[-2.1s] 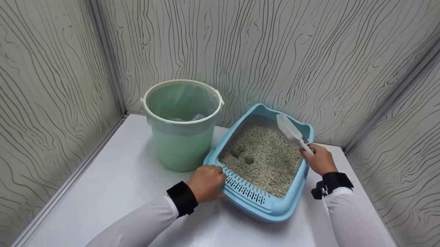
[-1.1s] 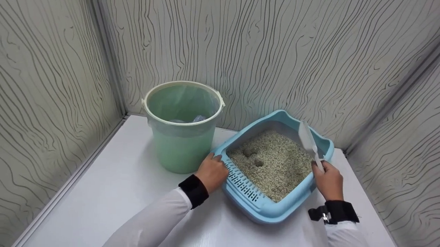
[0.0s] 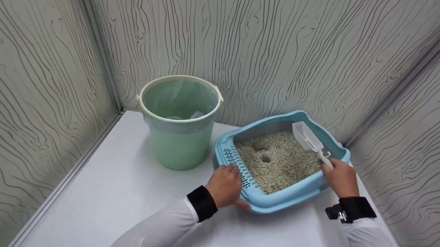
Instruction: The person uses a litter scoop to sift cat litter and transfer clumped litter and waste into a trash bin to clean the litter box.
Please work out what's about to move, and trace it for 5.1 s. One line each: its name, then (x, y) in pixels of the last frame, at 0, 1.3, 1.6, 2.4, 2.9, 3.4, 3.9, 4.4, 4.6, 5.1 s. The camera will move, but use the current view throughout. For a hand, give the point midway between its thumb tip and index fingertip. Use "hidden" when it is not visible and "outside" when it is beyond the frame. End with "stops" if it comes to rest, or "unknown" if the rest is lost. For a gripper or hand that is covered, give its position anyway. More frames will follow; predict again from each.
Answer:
white slotted litter scoop: (309, 139) (298, 148) (297, 151) (290, 156) (289, 157) (293, 148) (292, 146) (288, 158) (285, 160) (267, 158)
left hand: (246, 196) (245, 191) (241, 184) (236, 181) (235, 180) (229, 150) (197, 128) (194, 134) stops
right hand: (329, 172) (327, 180) (327, 186) (320, 191) (316, 191) (317, 171) (316, 156) (310, 163) (309, 166) (286, 165)

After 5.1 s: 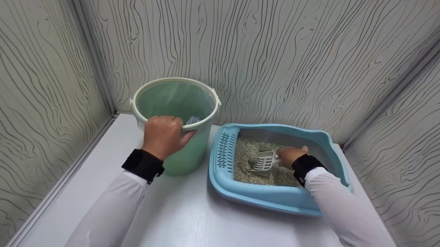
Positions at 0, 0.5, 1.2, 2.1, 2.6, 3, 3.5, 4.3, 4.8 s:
white slotted litter scoop: (265, 162) (259, 160) (283, 146) (288, 133) (288, 127) (287, 131) (284, 136) (284, 132) (286, 126)
gray litter clump: hidden hidden (275, 146) (280, 132) (282, 125) (280, 133) (278, 140) (277, 134) (280, 128)
right hand: (284, 169) (277, 168) (310, 161) (313, 158) (311, 154) stops

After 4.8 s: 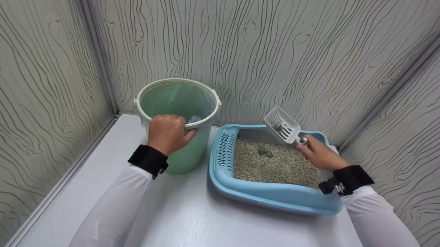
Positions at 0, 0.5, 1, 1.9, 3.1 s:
white slotted litter scoop: (284, 126) (280, 135) (283, 138) (284, 134) (278, 110)
gray litter clump: (278, 127) (273, 138) (278, 140) (277, 138) (270, 114)
right hand: (305, 153) (304, 154) (307, 154) (306, 152) (300, 132)

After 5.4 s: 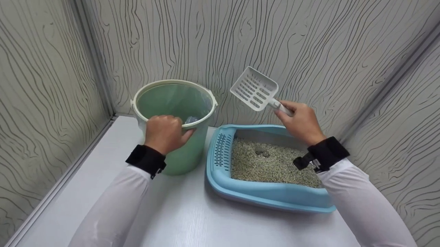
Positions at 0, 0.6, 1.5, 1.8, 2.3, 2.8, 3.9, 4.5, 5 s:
white slotted litter scoop: (256, 91) (281, 126) (283, 158) (281, 166) (277, 164) (274, 161) hidden (264, 155) (269, 156)
right hand: (279, 114) (303, 140) (306, 166) (304, 169) (298, 169) (291, 168) unknown

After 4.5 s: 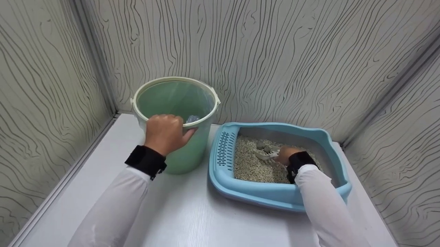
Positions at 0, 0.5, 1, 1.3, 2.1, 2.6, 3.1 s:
white slotted litter scoop: (268, 154) (273, 155) (278, 141) (281, 128) (281, 132) (277, 135) (268, 118)
gray litter clump: (267, 149) (270, 148) (273, 136) (275, 122) (286, 136) (283, 138) (275, 122)
right hand: (283, 167) (291, 167) (298, 159) (302, 153) (305, 155) (302, 156) (296, 141)

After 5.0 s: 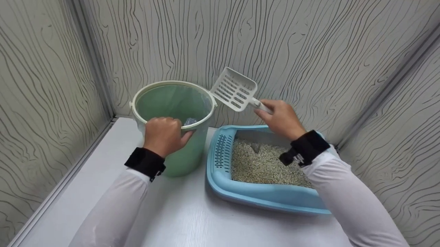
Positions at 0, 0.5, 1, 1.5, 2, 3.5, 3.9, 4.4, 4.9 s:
white slotted litter scoop: (236, 91) (273, 138) (278, 158) (265, 153) (257, 149) (280, 134) (276, 143) (276, 139) (269, 132)
gray litter clump: (255, 148) (255, 148) (255, 148) hidden hidden (280, 139) (278, 143) (276, 143) (269, 135)
right hand: (260, 116) (298, 152) (301, 162) (287, 160) (277, 159) (304, 160) (301, 162) (301, 161) (297, 155)

